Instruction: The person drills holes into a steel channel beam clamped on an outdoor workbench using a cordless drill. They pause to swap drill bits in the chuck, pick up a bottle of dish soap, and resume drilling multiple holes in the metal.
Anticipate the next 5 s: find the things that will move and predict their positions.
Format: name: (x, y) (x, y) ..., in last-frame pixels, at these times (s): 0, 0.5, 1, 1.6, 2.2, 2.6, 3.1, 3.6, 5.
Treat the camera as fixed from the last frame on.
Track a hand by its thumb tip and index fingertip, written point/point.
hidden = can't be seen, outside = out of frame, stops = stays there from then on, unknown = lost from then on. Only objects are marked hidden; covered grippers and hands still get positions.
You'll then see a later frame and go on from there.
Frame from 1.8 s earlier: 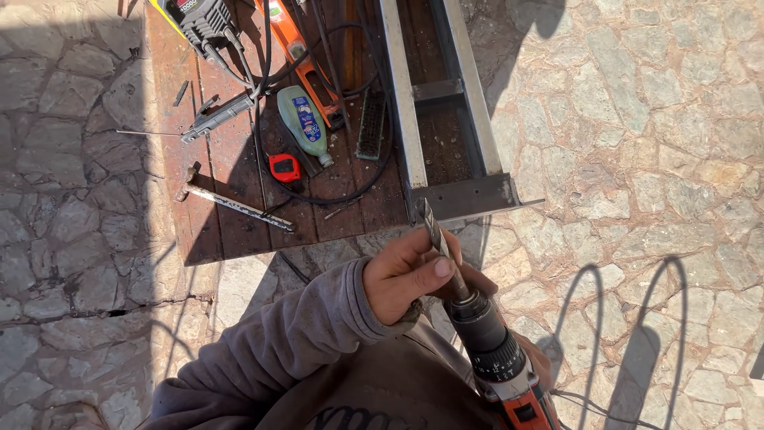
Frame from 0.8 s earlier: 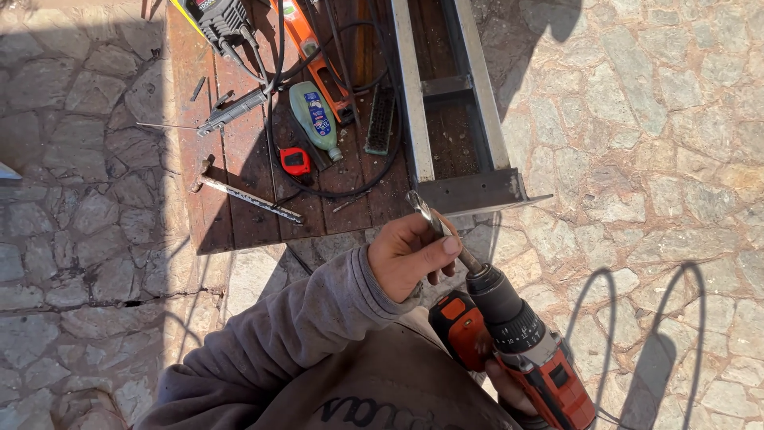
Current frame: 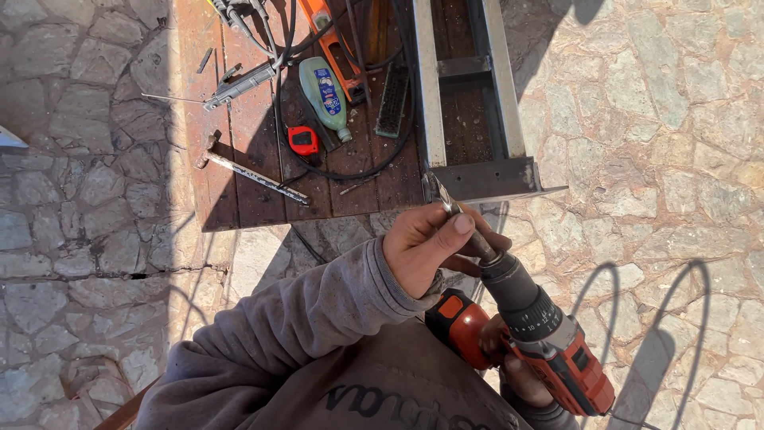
orange and black cordless drill: (543, 343) (544, 344) (548, 349) (568, 363) (639, 363) (644, 376) (640, 383) (632, 376) (597, 343)
steel twist drill bit: (461, 219) (458, 219) (461, 224) (466, 249) (576, 281) (571, 292) (568, 292) (566, 297) (526, 197)
left hand: (462, 217)/(485, 230) (462, 220)/(488, 233) (465, 229)/(492, 240) (459, 249)/(490, 250) (565, 286)/(596, 306) (560, 307)/(582, 323) (554, 307)/(596, 315) (550, 308)/(600, 314) (550, 249)/(576, 215)
right hand: (510, 356)/(498, 327) (512, 357)/(500, 332) (512, 360)/(499, 326) (546, 384)/(516, 338) (624, 396)/(582, 351) (624, 395)/(583, 349) (578, 374)/(549, 342) (622, 401)/(575, 352) (557, 362)/(536, 320)

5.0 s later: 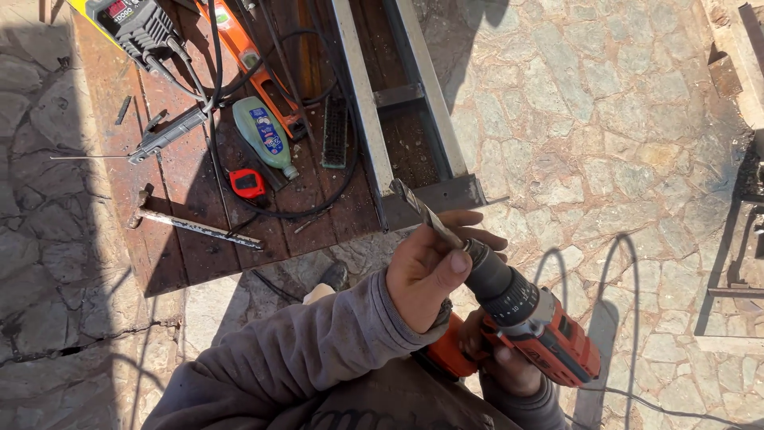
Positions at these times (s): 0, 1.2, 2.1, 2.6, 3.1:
orange and black cordless drill: (531, 322) (506, 329) (504, 343) (496, 301) (505, 317)
steel twist drill bit: (430, 216) (407, 242) (419, 240) (448, 279) (403, 274)
left hand: (458, 259)/(475, 221) (474, 304)/(474, 284) (479, 315)/(480, 299) (510, 326)/(501, 303) (458, 324)/(467, 250)
right hand: (504, 351)/(479, 316) (471, 351)/(467, 318) (468, 353)/(463, 330) (482, 306)/(447, 274) (503, 358)/(469, 335)

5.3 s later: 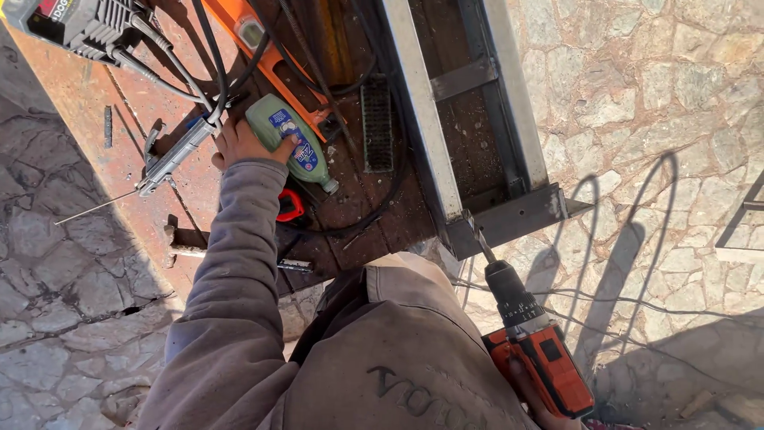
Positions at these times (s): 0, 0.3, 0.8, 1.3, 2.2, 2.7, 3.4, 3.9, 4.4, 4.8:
orange and black cordless drill: hidden (541, 331) (547, 348) (562, 280) (570, 319) (585, 343) (597, 348) (603, 353) (596, 348) (591, 355)
steel twist drill bit: hidden (484, 229) (479, 235) (556, 132) (510, 190) (509, 213) (525, 217) (529, 219) (517, 218) (511, 224)
green dish soap bottle: (290, 141) (291, 137) (320, 181) (495, 232) (482, 142) (680, 78) (725, 106) (731, 102) (662, 88) (522, 64)
left hand: (294, 145)/(242, 118) (291, 134)/(250, 121) (294, 174)/(295, 144) (476, 217)/(476, 184) (519, 180)/(406, 56) (705, 118)/outside outside outside (700, 106)/outside (541, 60)/outside

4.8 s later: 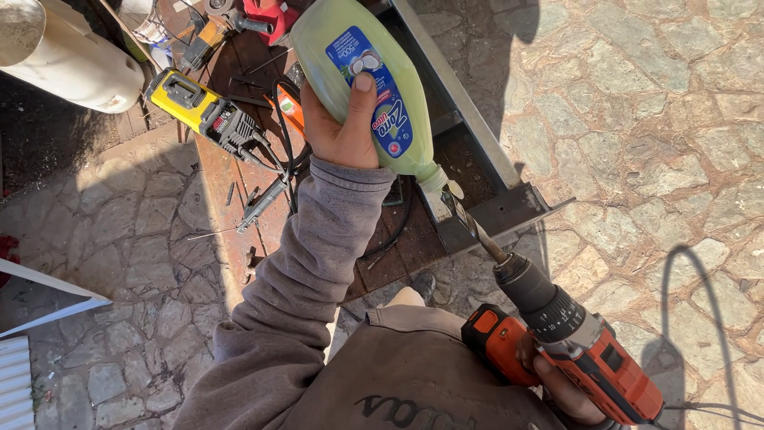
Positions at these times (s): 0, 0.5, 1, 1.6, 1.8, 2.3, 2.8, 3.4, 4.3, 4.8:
orange and black cordless drill: (578, 346) (582, 306) (531, 264) (521, 324) (564, 339) (608, 366) (551, 340) (517, 319) (458, 255) (460, 260)
steel twist drill bit: (474, 228) (530, 161) (491, 141) (458, 210) (503, 219) (517, 261) (483, 279) (490, 295) hidden hidden
green dish soap bottle: (365, 90) (403, 162) (443, 217) (331, 258) (321, 235) (335, 222) stops
left hand: (361, 82)/(338, 53) (386, 147)/(384, 132) (432, 205)/(423, 185) (327, 254)/(310, 241) (318, 230)/(290, 225) (331, 230)/(303, 215) (476, 336)/(474, 306) (480, 272)/(480, 253) (467, 258)/(471, 249) (467, 261)/(474, 254)
right hand: (543, 360)/(534, 337) (537, 328)/(540, 285) (483, 326)/(491, 280) (477, 381)/(483, 334) (517, 383)/(529, 325) (594, 395)/(606, 370) (566, 381)/(557, 335) (565, 378)/(562, 346) unknown

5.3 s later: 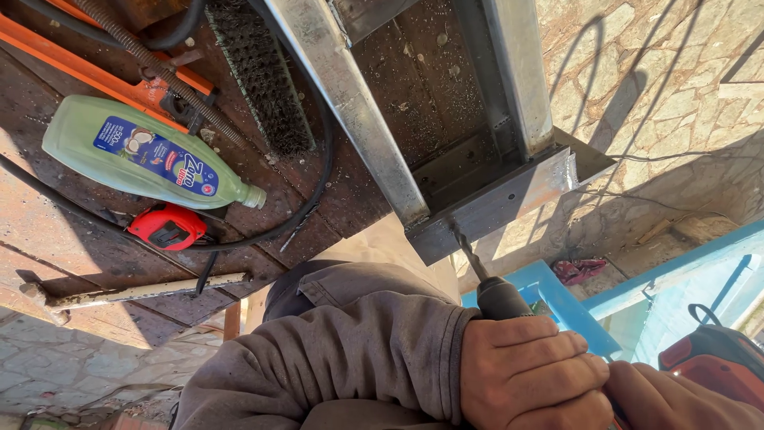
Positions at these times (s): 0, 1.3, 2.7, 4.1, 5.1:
right hand: (650, 403)/(650, 389) (610, 404)/(616, 390) (608, 404)/(617, 391) (612, 406)/(620, 385) (615, 406)/(624, 386)

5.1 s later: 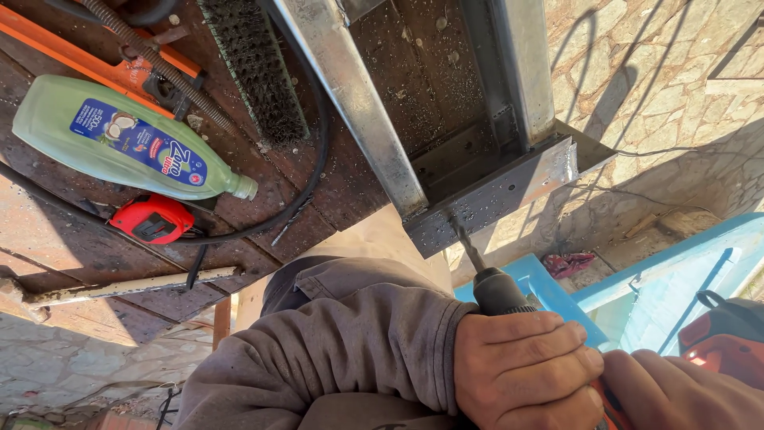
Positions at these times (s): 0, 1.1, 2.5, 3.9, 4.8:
orange and black cordless drill: (547, 364) (550, 362) (550, 368) (575, 381) (655, 425)
steel twist drill bit: (467, 242) (470, 241) (471, 248) (465, 221) (593, 159)
left hand: (587, 395)/(594, 385) (576, 388)/(594, 386) (588, 401)/(595, 390) (553, 407)/(566, 327) outside
right hand: (608, 392)/(616, 373) (611, 398)/(609, 372) (608, 401)/(603, 369) (617, 390)/(601, 335) (558, 371)/(582, 350)

